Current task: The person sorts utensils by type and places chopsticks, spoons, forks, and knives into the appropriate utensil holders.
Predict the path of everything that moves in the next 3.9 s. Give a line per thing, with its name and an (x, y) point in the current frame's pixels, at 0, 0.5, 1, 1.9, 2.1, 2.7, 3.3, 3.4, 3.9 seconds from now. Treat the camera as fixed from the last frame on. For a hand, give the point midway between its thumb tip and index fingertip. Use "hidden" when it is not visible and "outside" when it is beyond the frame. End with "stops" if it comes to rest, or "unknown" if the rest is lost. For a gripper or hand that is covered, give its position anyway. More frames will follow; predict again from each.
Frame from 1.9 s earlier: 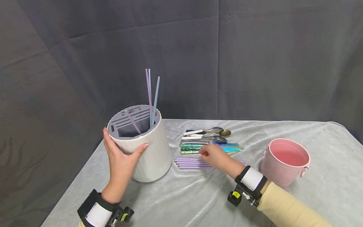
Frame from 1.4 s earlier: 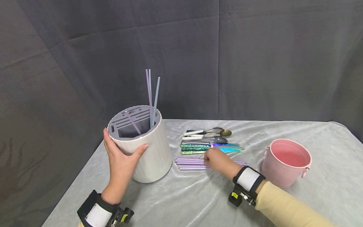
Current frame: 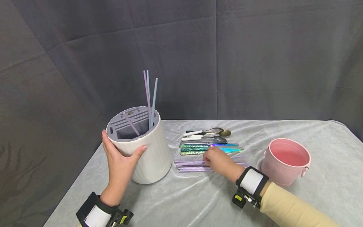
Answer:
purple chopstick: (210, 161) (204, 165) (205, 167) (206, 168) (207, 169) (209, 168) (205, 150) (204, 145) (198, 106)
right hand: (205, 159) (203, 164) (206, 159) (208, 162) (207, 162) (211, 160) (204, 148) (203, 144) (191, 113)

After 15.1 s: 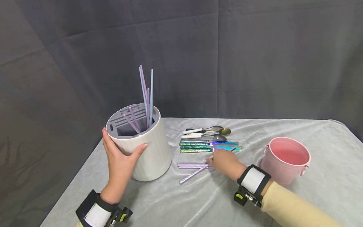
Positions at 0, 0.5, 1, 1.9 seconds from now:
purple chopstick: (209, 165) (208, 166) (214, 169) (199, 109)
right hand: (210, 160) (212, 159) (213, 159) (190, 116)

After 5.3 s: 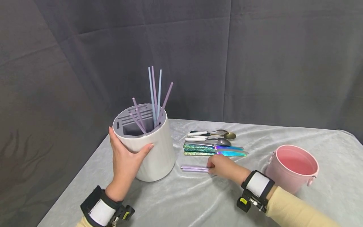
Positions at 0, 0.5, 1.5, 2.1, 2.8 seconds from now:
right hand: (207, 168) (208, 168) (211, 164) (211, 159) (211, 155)

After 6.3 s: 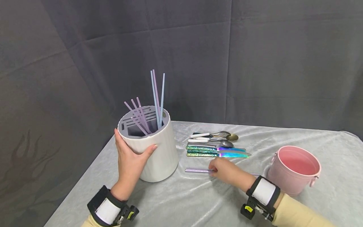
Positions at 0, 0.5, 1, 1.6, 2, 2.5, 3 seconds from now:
purple chopstick: (219, 172) (219, 174) (212, 173) (218, 176) (217, 176) (221, 172) (212, 135)
right hand: (209, 171) (214, 171) (209, 172) (218, 167) (218, 167) (220, 163) (207, 137)

